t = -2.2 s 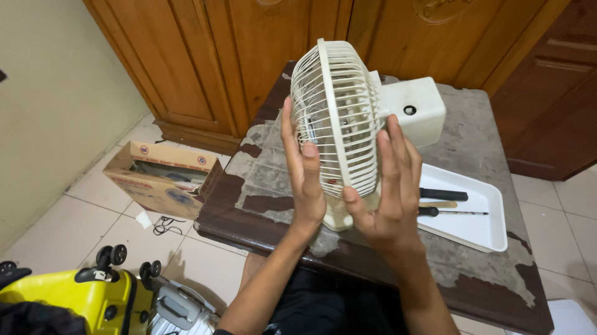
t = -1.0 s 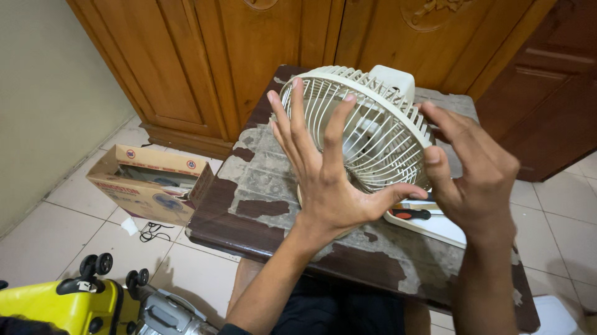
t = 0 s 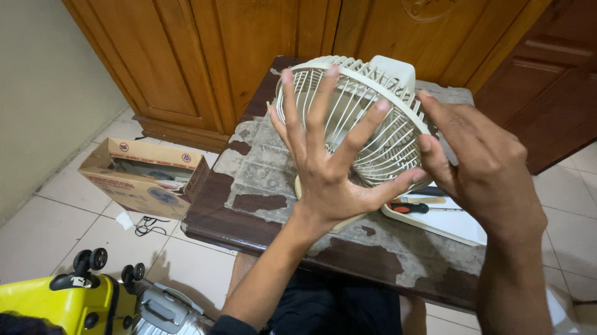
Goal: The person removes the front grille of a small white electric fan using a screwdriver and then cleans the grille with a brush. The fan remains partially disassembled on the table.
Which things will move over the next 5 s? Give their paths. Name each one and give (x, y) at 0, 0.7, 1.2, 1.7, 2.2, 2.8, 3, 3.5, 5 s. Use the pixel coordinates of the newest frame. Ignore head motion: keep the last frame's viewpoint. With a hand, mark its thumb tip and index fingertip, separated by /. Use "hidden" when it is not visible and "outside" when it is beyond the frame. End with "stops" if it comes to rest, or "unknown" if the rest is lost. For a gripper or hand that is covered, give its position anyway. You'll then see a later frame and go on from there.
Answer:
small white electric fan: (364, 128) (366, 121) (370, 120) (384, 110) (396, 111) (388, 110) (386, 112) (383, 134) (389, 134)
round white front fan grille: (347, 132) (355, 121) (360, 124) (371, 111) (380, 111) (378, 112) (376, 116) (381, 142) (382, 143)
left hand: (419, 180)/(387, 111) (425, 153)/(409, 112) (409, 154)/(406, 124) (373, 132)/(425, 99) (386, 134)/(429, 109) (368, 142)/(425, 110) (379, 146)/(428, 106) (394, 132)/(410, 82) (391, 110)/(384, 92)
right hand: (414, 134)/(423, 96) (436, 100)/(434, 80) (446, 90)/(438, 74) (449, 91)/(450, 70) (474, 87)/(461, 86) (457, 103)/(458, 77) (454, 101)/(454, 73) (442, 131)/(434, 85) (448, 103)/(448, 75)

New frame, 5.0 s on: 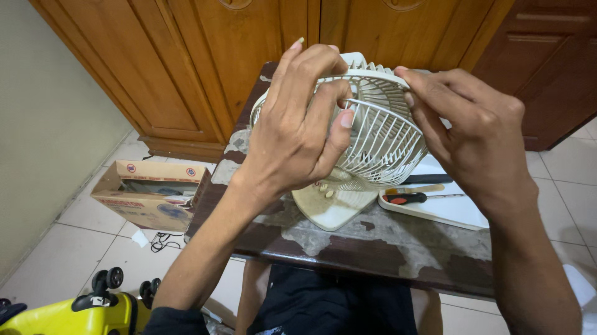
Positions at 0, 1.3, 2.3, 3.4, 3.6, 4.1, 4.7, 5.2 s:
small white electric fan: (353, 135) (340, 135) (326, 135) (324, 131) (320, 131) (336, 128) (336, 133) (345, 133)
round white front fan grille: (347, 144) (332, 140) (331, 140) (342, 137) (341, 137) (344, 149) (326, 152) (348, 159)
left hand: (346, 112)/(340, 96) (293, 78)/(302, 66) (286, 82)/(291, 71) (277, 101)/(278, 83) (276, 100)/(278, 83) (270, 101)/(275, 85) (267, 105)/(272, 87) (296, 107)/(306, 75)
right hand: (406, 97)/(400, 71) (371, 126)/(402, 105) (296, 116)/(333, 93) (281, 134)/(321, 81) (276, 140)/(310, 83) (283, 145)/(297, 102) (319, 172)/(343, 97) (396, 165)/(422, 119)

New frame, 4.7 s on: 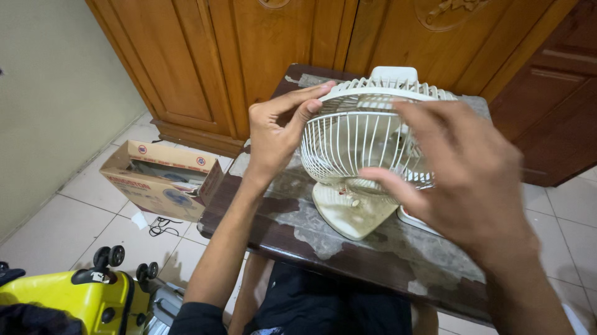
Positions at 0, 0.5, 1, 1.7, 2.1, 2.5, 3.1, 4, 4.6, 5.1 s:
small white electric fan: (378, 140) (393, 141) (402, 143) (421, 141) (421, 143) (414, 141) (380, 144) (379, 138) (367, 94) (366, 93)
round white front fan grille: (378, 156) (397, 166) (398, 166) (394, 174) (387, 186) (381, 233) (398, 254) (409, 240) (436, 202) (437, 180)
left hand: (322, 103)/(327, 86) (358, 109)/(373, 78) (467, 123)/(473, 104) (470, 117)/(470, 102) (471, 110)/(472, 91) (467, 116)/(467, 85) (337, 196)/(334, 182) (345, 222)/(352, 179) (348, 175)/(344, 135) (346, 169)/(343, 132)
right hand: (366, 175)/(406, 105) (445, 178)/(480, 137) (435, 185)/(478, 144) (459, 202)/(472, 167) (453, 227)/(437, 186) (479, 241)/(441, 203) (471, 207)/(446, 215) (495, 211)/(464, 219) (518, 222)/(492, 200) (509, 213)/(492, 189)

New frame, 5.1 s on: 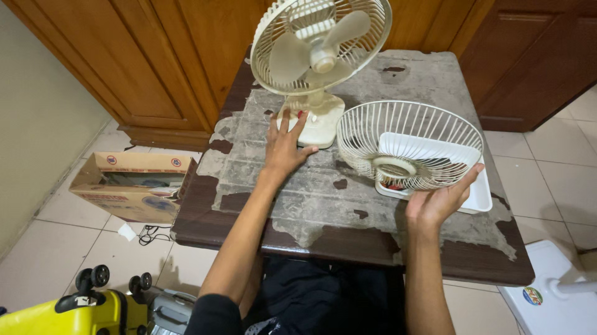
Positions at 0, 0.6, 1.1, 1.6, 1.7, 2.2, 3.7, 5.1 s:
round white front fan grille: (407, 149) (325, 154) (304, 191) (299, 207) (300, 207) (304, 204) (337, 203) (320, 204)
black brush: (422, 163) (422, 163) (422, 163) (422, 163) (422, 163) (422, 163) (375, 162) (341, 156)
left hand: (315, 152)/(304, 114) (288, 162)/(265, 130) (267, 170)/(259, 157) (267, 178)/(260, 171) (277, 184)/(266, 169) (297, 203)/(282, 171) (332, 233)/(326, 184) (275, 179)/(267, 158)
right hand: (482, 172)/(463, 148) (392, 157)/(375, 161) (346, 205)/(357, 172) (337, 212)/(347, 185) (338, 213)/(346, 186) (346, 208)/(352, 186) (384, 170)/(380, 152) (362, 156)/(359, 148)

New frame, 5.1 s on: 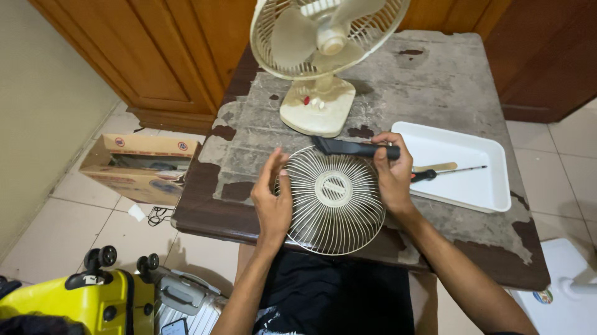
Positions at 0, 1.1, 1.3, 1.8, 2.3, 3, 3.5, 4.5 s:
round white front fan grille: (332, 198) (317, 169) (325, 172) stops
black brush: (355, 148) (319, 176) (341, 142) (338, 167) (328, 166) (362, 184) (391, 144) (394, 158)
left hand: (285, 171)/(278, 148) (268, 143)/(269, 140) (286, 134)/(281, 136) (287, 134)/(290, 134) (286, 135)/(289, 135) (286, 134)/(289, 135) (285, 133)/(287, 133) (284, 131)/(286, 131)
right hand: (379, 150)/(375, 141) (329, 180)/(336, 162) (348, 153)/(355, 140) (352, 173)/(349, 157) (340, 193)/(334, 172) (377, 192)/(367, 178) (393, 156)/(397, 142) (401, 165)/(402, 157)

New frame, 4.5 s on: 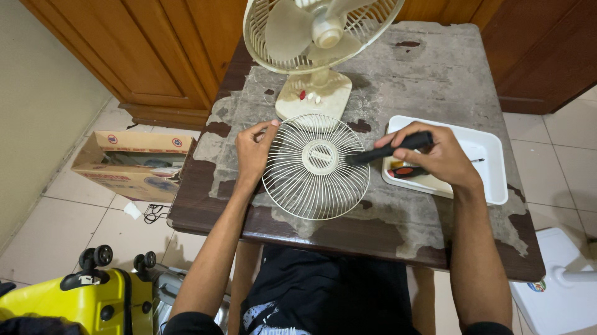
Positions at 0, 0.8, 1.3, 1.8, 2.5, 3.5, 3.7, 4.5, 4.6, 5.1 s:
black brush: (389, 149) (398, 147) (390, 138) (397, 125) (403, 116) (402, 128) (393, 141) (407, 137) (406, 145) (407, 138)
left hand: (277, 123)/(280, 123) (276, 124)/(279, 126) (321, 188)/(307, 137) (315, 180)/(306, 143) stops
right hand: (396, 156)/(397, 148) (403, 147)/(405, 139) (397, 143)/(399, 132) (401, 127)/(408, 120) (400, 120)/(406, 113) (407, 120)/(412, 118) (399, 131)/(403, 128) (411, 130)/(415, 131) (407, 133)/(412, 135) (411, 129)/(414, 132)

